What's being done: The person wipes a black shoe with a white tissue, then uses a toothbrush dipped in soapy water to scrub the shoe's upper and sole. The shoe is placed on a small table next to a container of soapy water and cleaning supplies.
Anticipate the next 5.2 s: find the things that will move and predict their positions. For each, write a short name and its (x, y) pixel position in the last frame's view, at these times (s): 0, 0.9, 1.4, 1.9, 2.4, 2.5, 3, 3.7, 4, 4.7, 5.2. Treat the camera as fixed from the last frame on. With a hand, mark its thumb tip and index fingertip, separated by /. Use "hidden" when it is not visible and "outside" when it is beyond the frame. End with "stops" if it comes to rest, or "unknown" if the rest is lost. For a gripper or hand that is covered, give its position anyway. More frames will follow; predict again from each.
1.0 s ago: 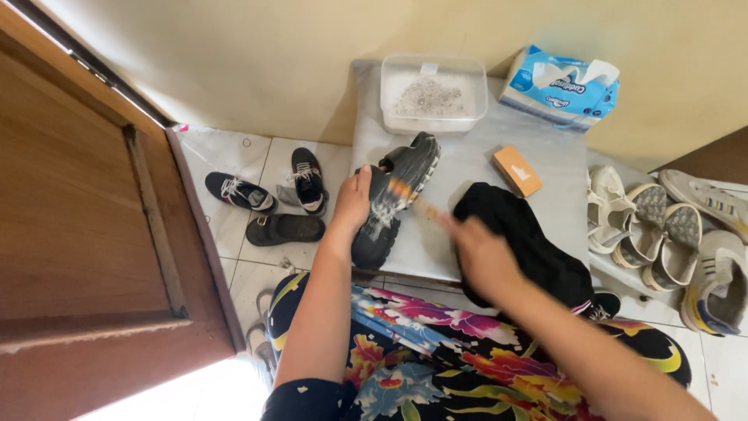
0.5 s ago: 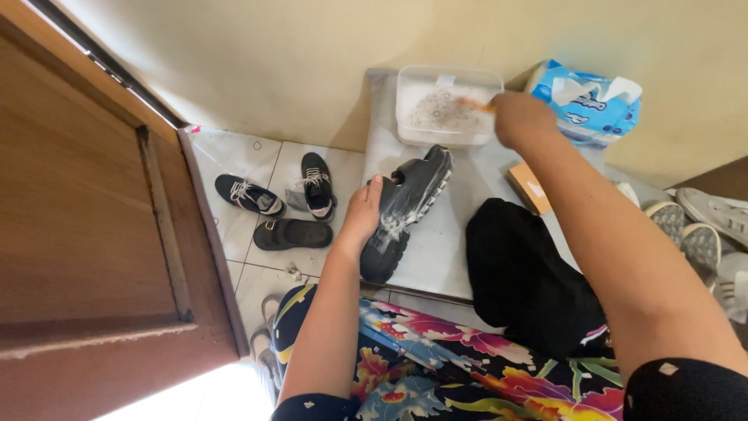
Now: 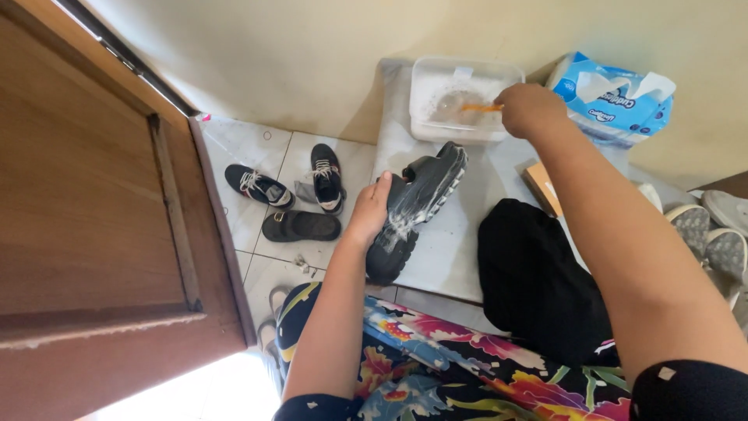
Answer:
black chunky slide sandal: (415, 208) (409, 204) (398, 185) (410, 191) (409, 193) (407, 193) (405, 190) (405, 190) (409, 192) (420, 193) (433, 191)
orange toothbrush: (489, 108) (502, 136) (421, 237) (404, 250) (436, 205) (434, 206) (410, 241) (415, 243) (418, 237) (468, 201) (447, 225)
left hand: (388, 169)/(403, 188) (379, 211)/(375, 213) (397, 252)/(358, 223) (391, 257)/(363, 213) (393, 253)/(364, 212) (390, 250)/(362, 211) (390, 247)/(356, 210) (392, 245)/(358, 211) (392, 247)/(361, 211) (392, 256)/(376, 212) (402, 251)/(388, 212)
right hand: (510, 112)/(504, 105) (516, 146)/(508, 135) (456, 265)/(442, 250) (438, 283)/(418, 260) (464, 246)/(454, 225) (460, 250)/(451, 229) (442, 276)/(427, 251) (444, 269)/(433, 244) (442, 276)/(429, 249) (489, 241)/(483, 212) (470, 265)/(460, 239)

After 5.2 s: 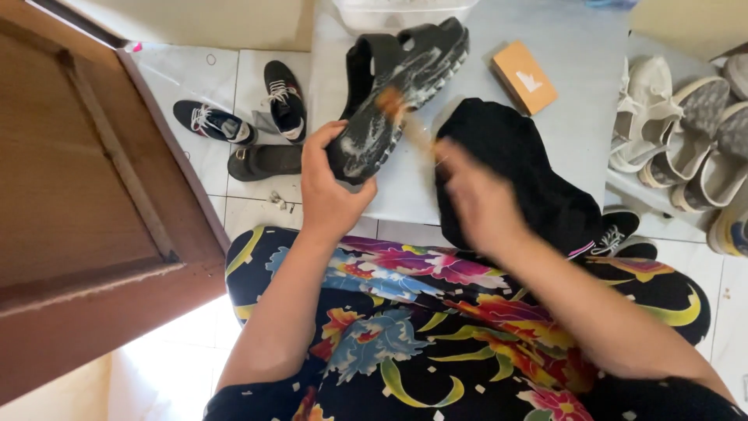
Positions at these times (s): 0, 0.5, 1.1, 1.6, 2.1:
orange toothbrush: (421, 136) (395, 169) (426, 119) (467, 90) (441, 106)
right hand: (451, 180)/(437, 151) (433, 204)/(417, 176) (465, 158)/(444, 131) (488, 136)/(485, 100) (462, 153)/(456, 119)

